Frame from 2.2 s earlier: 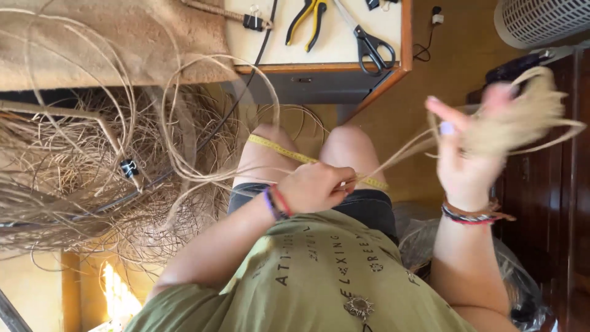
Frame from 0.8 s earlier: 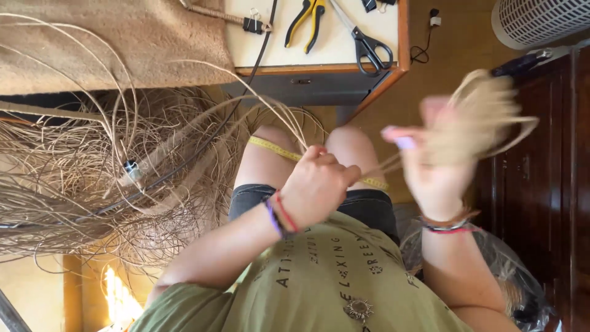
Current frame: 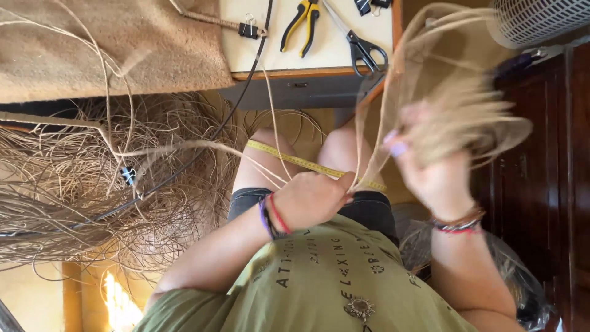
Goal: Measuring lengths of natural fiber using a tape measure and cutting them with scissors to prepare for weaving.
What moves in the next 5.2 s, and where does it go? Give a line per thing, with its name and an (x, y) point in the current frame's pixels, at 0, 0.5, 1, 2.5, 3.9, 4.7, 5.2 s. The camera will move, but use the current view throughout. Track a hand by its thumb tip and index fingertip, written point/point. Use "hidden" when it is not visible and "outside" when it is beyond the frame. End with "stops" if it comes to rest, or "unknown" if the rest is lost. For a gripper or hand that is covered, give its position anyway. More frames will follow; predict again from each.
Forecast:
coiled bundle of tan fiber: (456, 124) (428, 136) (387, 161) (499, 124) (445, 193) hidden hidden
left hand: (347, 201)/(341, 194) (342, 148)/(329, 147) (354, 183)/(344, 193) (369, 210)/(375, 197) (445, 177)/(461, 170) (448, 226)/(479, 221) (456, 269)/(479, 271)
right hand: (393, 143)/(407, 121) (391, 177)/(394, 172) (352, 205)/(359, 202) (432, 154)/(442, 150) (428, 216)/(446, 197) (463, 284)/(477, 275) (380, 275)/(384, 271)

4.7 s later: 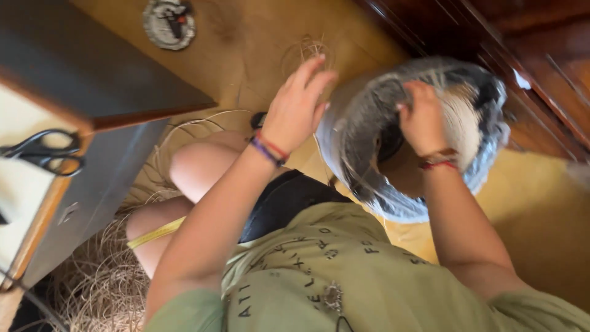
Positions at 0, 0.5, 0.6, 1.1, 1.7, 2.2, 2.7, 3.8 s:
yellow tape measure: (161, 231) (161, 231) (161, 231) (161, 231) (161, 231) (161, 231) (161, 231) (183, 192)
single tan fiber strand: hidden (369, 132) (376, 126) (344, 98) (252, 152) (163, 198) (141, 227) (125, 238)
left hand: (322, 107)/(333, 78) (359, 139)/(375, 120) (361, 140)/(377, 120) (333, 126)/(342, 97) (217, 186)/(210, 190) (131, 245)/(132, 244) (133, 254)/(131, 244) (170, 211)/(156, 209)
right hand: (400, 111)/(402, 92) (357, 157)/(356, 151) (358, 147)/(359, 145) (347, 100)/(347, 100) (292, 134)/(287, 132) (209, 162)/(210, 166) (170, 215)/(172, 213) (151, 228)/(160, 232)

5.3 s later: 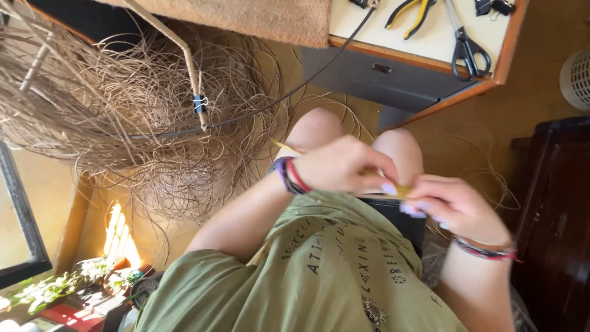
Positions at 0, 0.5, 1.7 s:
yellow tape measure: (392, 189) (372, 180) (303, 159)
single tan fiber strand: (383, 196) (370, 190) hidden
left hand: (379, 190)/(382, 190) (368, 180)/(367, 175) (308, 161)/(308, 140)
right hand: (419, 207)/(416, 213) (404, 194)/(400, 204) (345, 176)/(340, 175)

